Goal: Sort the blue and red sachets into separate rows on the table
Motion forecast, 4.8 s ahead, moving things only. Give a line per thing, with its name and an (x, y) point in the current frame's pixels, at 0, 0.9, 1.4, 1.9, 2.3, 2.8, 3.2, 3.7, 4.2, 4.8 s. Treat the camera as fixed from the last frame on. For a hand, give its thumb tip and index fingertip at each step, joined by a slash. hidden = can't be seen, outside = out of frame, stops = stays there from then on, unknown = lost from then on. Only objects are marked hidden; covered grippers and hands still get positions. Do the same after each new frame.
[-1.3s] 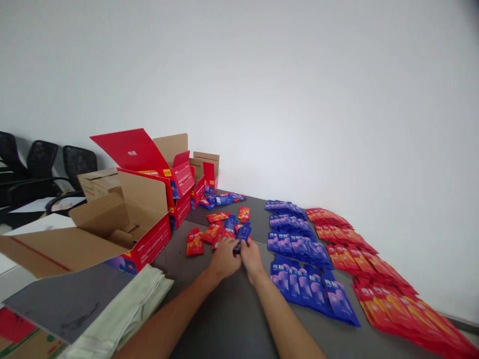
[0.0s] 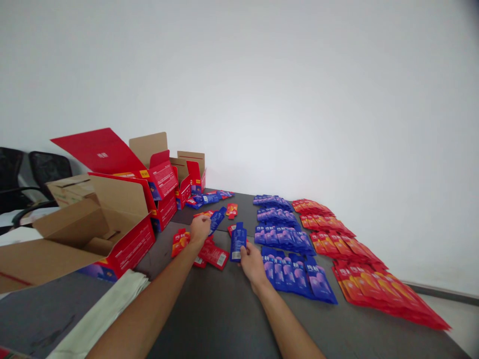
blue sachet: (238, 242) (235, 260) (233, 270) stops
blue sachet: (216, 219) (256, 244) (250, 247) (249, 251) (237, 267) (265, 269) (293, 268) (312, 276) (310, 277) hidden
left hand: (208, 220)/(210, 220) (256, 254)/(256, 252) (249, 251)/(251, 254) (253, 266)/(252, 255) (239, 244)/(239, 253) (268, 279)/(263, 261) unknown
right hand: (241, 246)/(237, 247) (258, 261)/(253, 250) (257, 262)/(257, 258) (255, 269)/(257, 276) (247, 272)/(250, 287) (275, 268)/(271, 274) (303, 290)/(302, 268) (325, 299)/(317, 279) (323, 302)/(314, 281) (308, 291)/(297, 275)

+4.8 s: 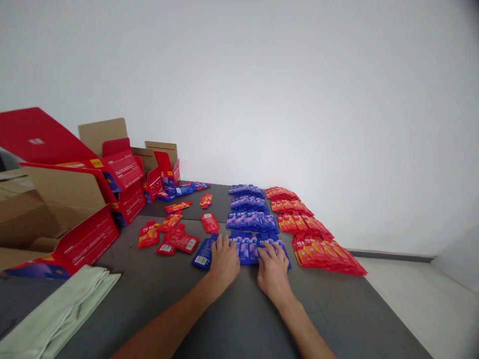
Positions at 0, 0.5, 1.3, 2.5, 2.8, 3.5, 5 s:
blue sachet: (204, 253) (213, 237) (220, 250) (250, 247) (256, 249) (258, 251) hidden
left hand: (237, 257)/(236, 244) (212, 242)/(212, 243) (217, 233)/(217, 237) (246, 262)/(246, 247) (254, 267)/(251, 248) (259, 267)/(256, 251) (184, 233)/(186, 224)
right hand: (264, 260)/(256, 249) (229, 250)/(221, 244) (224, 248)/(227, 257) (255, 259)/(257, 242) (266, 262)/(266, 246) (270, 267)/(267, 249) (192, 232)/(191, 221)

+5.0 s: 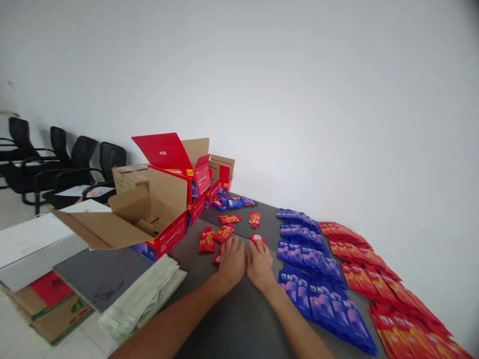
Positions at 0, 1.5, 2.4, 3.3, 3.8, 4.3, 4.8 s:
pile of blue and red sachets: (233, 201) (236, 195) (238, 207) (238, 215) (237, 220) (237, 229) (235, 234)
left hand: (243, 252)/(244, 243) (236, 199)/(232, 194) (236, 212)/(235, 206) (236, 207)/(228, 205) (238, 219)/(233, 213) (238, 228)/(233, 222) (237, 234)/(231, 226)
right hand: (250, 254)/(249, 242) (240, 193)/(241, 189) (241, 202)/(245, 201) (241, 210)/(245, 208) (241, 216)/(249, 216) (241, 226)/(249, 224) (240, 230)/(249, 229)

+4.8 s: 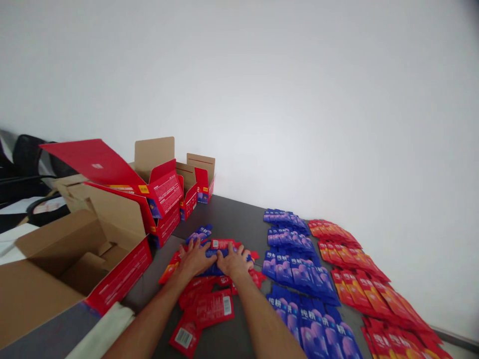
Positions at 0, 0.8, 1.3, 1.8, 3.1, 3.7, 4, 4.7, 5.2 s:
pile of blue and red sachets: (214, 255) (197, 296) (185, 301) stops
blue sachet: hidden hidden (216, 307) (245, 306) (256, 337) (248, 333) (247, 330) (261, 317) (297, 327)
left hand: (216, 255)/(211, 243) (203, 298)/(199, 274) (208, 317)/(219, 291) (235, 299)/(242, 300) (257, 334)/(263, 326) (251, 305)/(248, 313) (247, 300)/(247, 305) (257, 314)/(254, 308) (293, 329)/(290, 321)
right hand: (219, 251)/(231, 244) (205, 297)/(221, 281) unknown

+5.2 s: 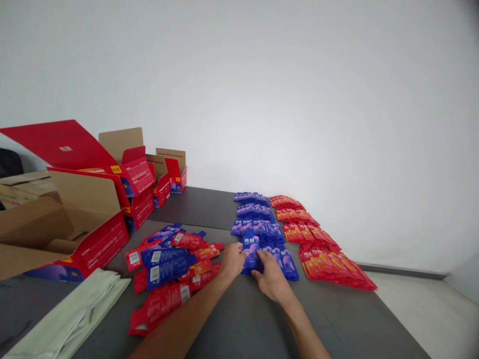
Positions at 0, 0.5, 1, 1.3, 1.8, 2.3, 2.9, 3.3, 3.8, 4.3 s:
blue sachet: (168, 271) (168, 271) (168, 271) (168, 271) (163, 272) (170, 280) (219, 262) (225, 265) (229, 244) (246, 250)
left hand: (248, 253)/(247, 250) (251, 258)/(254, 259) (247, 263)/(251, 251) (226, 266)/(230, 250) (192, 267)/(199, 252) (202, 256)/(204, 256) (223, 234)/(228, 233) (229, 237)/(228, 234) (232, 242)/(229, 246) (247, 250)/(248, 246)
right hand: (257, 271)/(256, 250) (262, 269)/(258, 260) (262, 272)/(257, 260) (249, 268)/(244, 257) (228, 269)/(220, 258) (232, 267)/(222, 261) (229, 254)/(227, 252) (232, 251)/(232, 257) (257, 242)/(252, 241) (259, 260)/(250, 248)

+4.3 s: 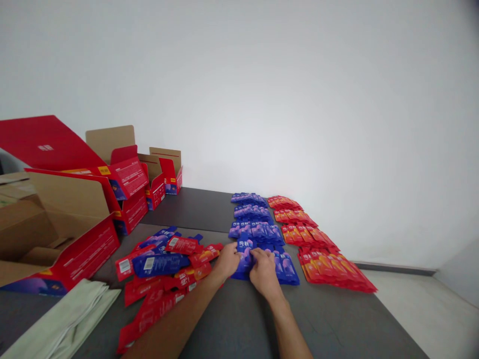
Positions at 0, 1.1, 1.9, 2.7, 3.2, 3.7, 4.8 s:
blue sachet: (158, 264) (158, 264) (150, 267) (206, 266) (220, 271) (217, 260) (227, 245)
left hand: (246, 255)/(246, 250) (216, 268)/(220, 258) (183, 262)/(188, 262) (206, 241)/(210, 244) (225, 247)/(221, 255) (217, 238)/(215, 246) (228, 263)/(224, 251)
right hand: (259, 265)/(249, 252) (238, 263)/(231, 252) (210, 271)/(199, 259) (217, 253)/(214, 256) (228, 251)/(227, 260) (226, 256)/(229, 268) (228, 263)/(231, 247)

